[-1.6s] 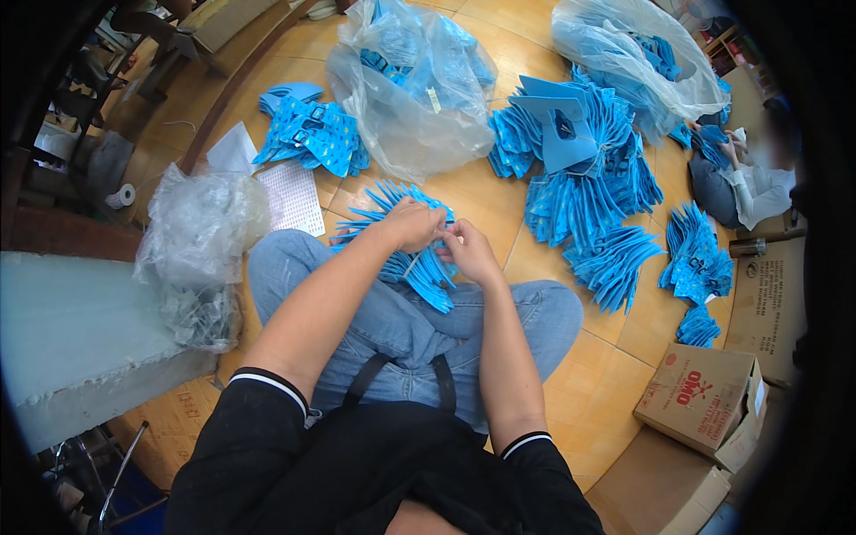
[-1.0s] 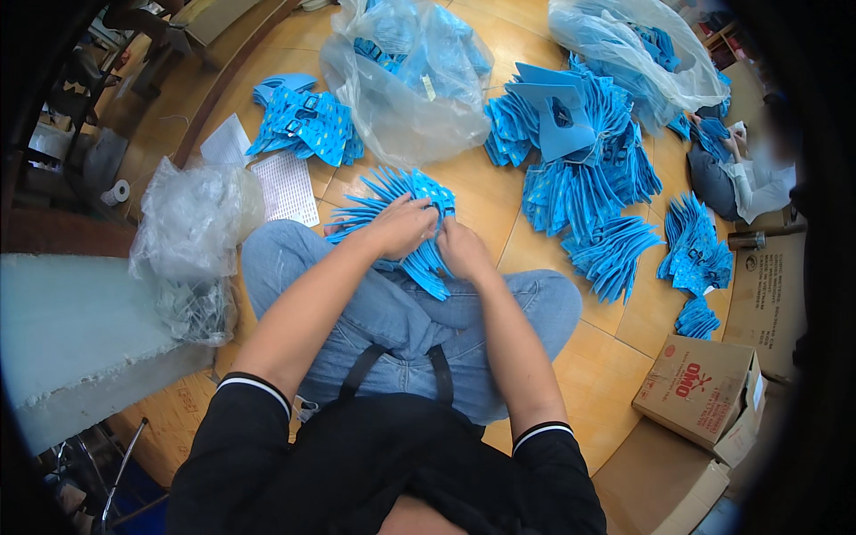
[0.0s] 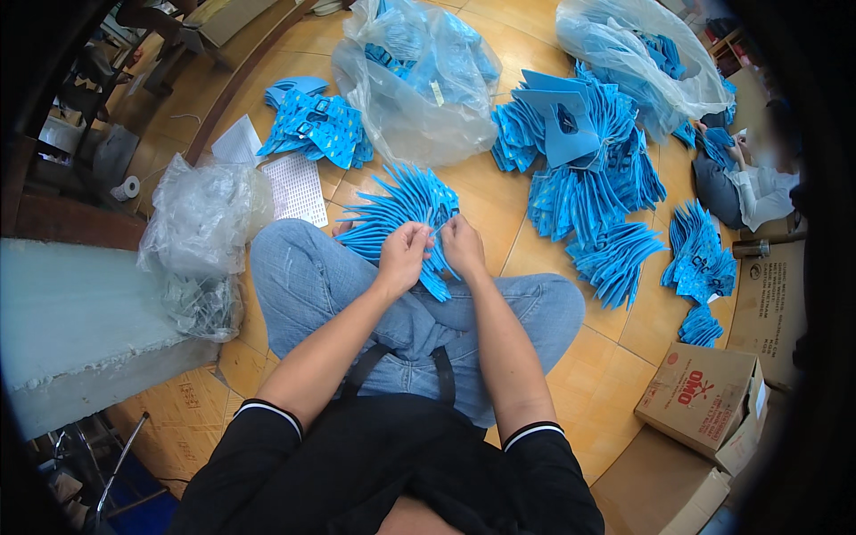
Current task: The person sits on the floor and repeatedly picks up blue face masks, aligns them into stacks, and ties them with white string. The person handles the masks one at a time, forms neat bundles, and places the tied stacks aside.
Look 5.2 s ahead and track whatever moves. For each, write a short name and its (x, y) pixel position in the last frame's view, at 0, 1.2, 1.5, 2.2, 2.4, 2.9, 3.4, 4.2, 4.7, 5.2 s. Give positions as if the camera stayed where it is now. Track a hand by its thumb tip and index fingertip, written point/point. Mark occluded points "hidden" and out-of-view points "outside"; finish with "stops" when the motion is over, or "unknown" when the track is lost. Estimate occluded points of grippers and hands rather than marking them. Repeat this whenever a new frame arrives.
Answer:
tied bundle of blue face masks: (408, 222) (424, 231) (422, 236) (429, 239) (429, 239) (412, 228) stops
left hand: (428, 227)/(434, 232) (421, 225)/(417, 223) (416, 232)/(413, 231) (420, 232)/(416, 231) (420, 232)/(416, 231) (444, 243)/(447, 246) (422, 251)/(426, 258) (470, 230)/(469, 226) (443, 233)/(444, 227) (447, 241)/(444, 241)
right hand: (446, 225)/(449, 228) (454, 215)/(470, 212) (421, 190)/(419, 191) (474, 208)/(473, 211) (457, 228)/(456, 240) (453, 228)/(452, 232) (452, 229)/(456, 233) (447, 241)/(445, 238) (463, 234)/(463, 231) (460, 230)/(469, 217)

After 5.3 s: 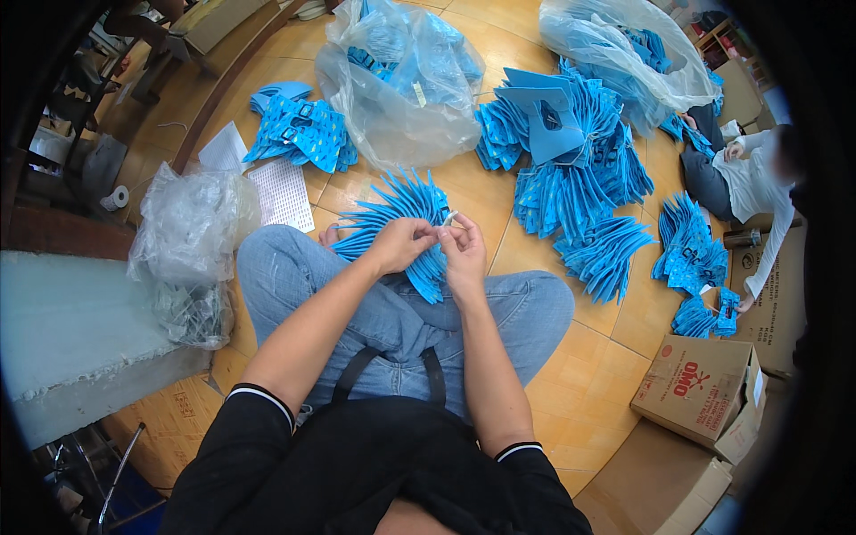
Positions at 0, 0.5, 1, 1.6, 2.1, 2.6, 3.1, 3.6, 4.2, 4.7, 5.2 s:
tied bundle of blue face masks: (401, 227) (399, 227) (399, 226) (397, 223) (395, 225) (396, 225) (396, 227) (397, 228) (408, 219) (413, 213) (472, 195)
left hand: (433, 240)/(429, 242) (431, 233)/(431, 236) (428, 242)/(425, 236) (421, 231)/(417, 229) (421, 232)/(415, 231) (419, 239)/(414, 236) (418, 225)/(417, 223) (415, 221)/(422, 225) (327, 196)/(327, 182) (348, 203)/(349, 192) (356, 214)/(355, 202)
right hand: (442, 230)/(454, 213) (439, 242)/(440, 240) (440, 246)/(436, 241) (426, 234)/(429, 226) (426, 230)/(425, 231) (435, 232)/(436, 231) (428, 231)/(429, 236) (429, 233)/(432, 237) (404, 263)/(414, 235) (399, 250)/(416, 206) (469, 231)/(502, 194)

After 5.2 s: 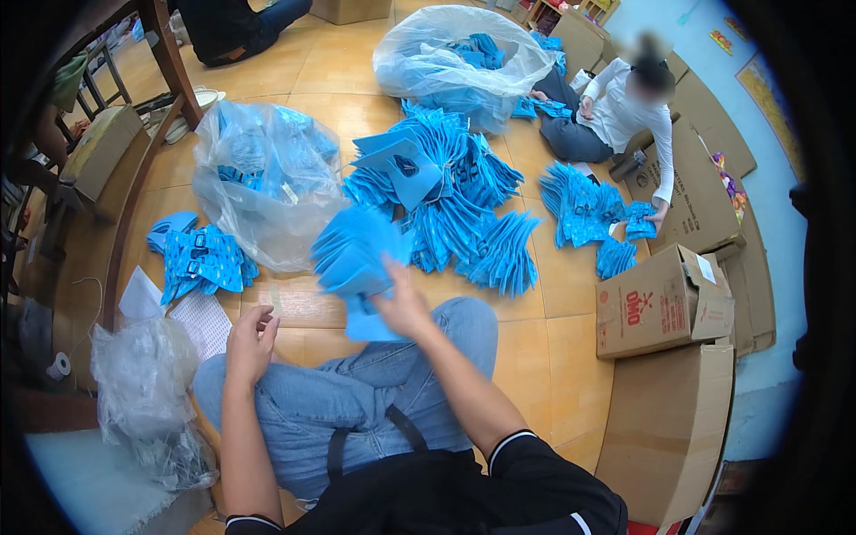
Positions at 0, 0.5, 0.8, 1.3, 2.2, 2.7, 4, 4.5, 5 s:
tied bundle of blue face masks: (364, 265) (503, 194) (485, 192) stops
bundle of blue dinosaur-print face masks: hidden hidden hidden (240, 174) (238, 119) (214, 94) (324, 327) (340, 335) (433, 419)
left hand: (276, 321)/(271, 311) (283, 326)/(278, 315) (300, 321)/(294, 309) (337, 292)/(332, 276) (340, 274)/(330, 248) (293, 236)/(284, 233) (287, 311)/(308, 301) (306, 343)/(322, 330) (376, 378)/(391, 380)
right hand: (375, 295)/(389, 251) (499, 205)/(527, 192) (486, 180)/(504, 165) (262, 176)/(260, 162) (244, 106)/(247, 101) (237, 23)/(238, 22) (392, 319)/(391, 295) (400, 363)/(422, 356) (447, 390)/(431, 351)

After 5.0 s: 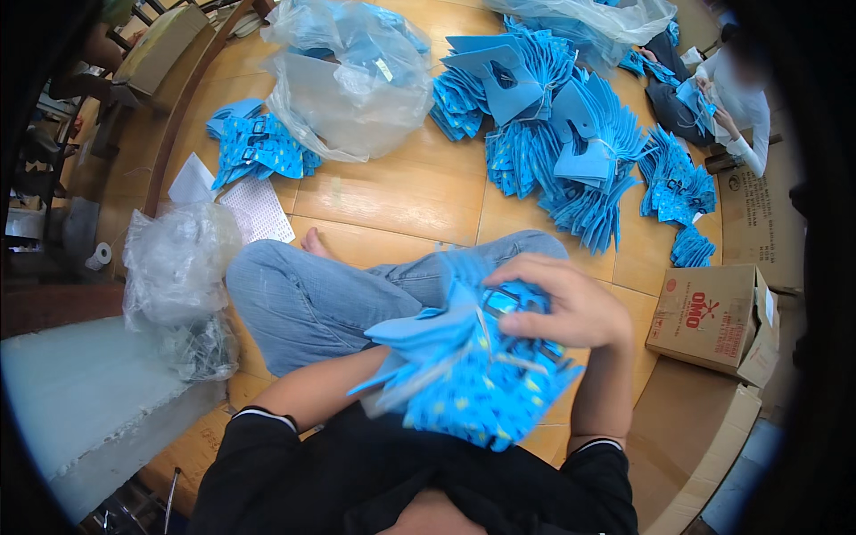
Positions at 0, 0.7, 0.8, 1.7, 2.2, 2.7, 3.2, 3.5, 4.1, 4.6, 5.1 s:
bundle of blue dinosaur-print face masks: (475, 358) (414, 335) stops
left hand: (426, 295)/(441, 302) (402, 304)/(407, 277) (396, 305)/(402, 281) (400, 297)/(402, 288) (406, 301)/(402, 294) (415, 305)/(412, 303) (413, 304)/(406, 301) (416, 303)/(410, 297) (420, 299)/(412, 295) stops
right hand: (503, 333)/(497, 282) (442, 299)/(452, 278) (438, 314)/(445, 295) (434, 292)/(438, 281) (429, 300)/(433, 294) (439, 289)/(443, 280) (433, 298)/(423, 284) (442, 297)/(442, 288) (438, 299)/(436, 291) (434, 294)/(434, 287) (430, 293)/(433, 287)

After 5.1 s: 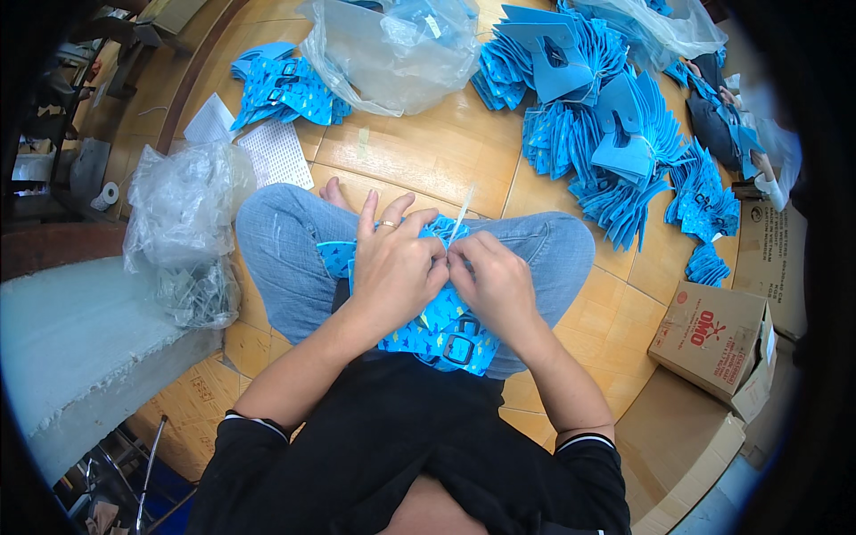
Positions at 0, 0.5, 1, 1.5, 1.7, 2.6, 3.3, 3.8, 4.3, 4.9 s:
right hand: (456, 259)/(459, 254) (457, 265)/(462, 260) (456, 260)/(459, 258) (460, 261)/(460, 252) (466, 264)/(468, 249) (456, 260)/(464, 240) (449, 267)/(457, 260) (441, 262)/(446, 257) (447, 261)/(447, 262) (445, 268)/(447, 272)

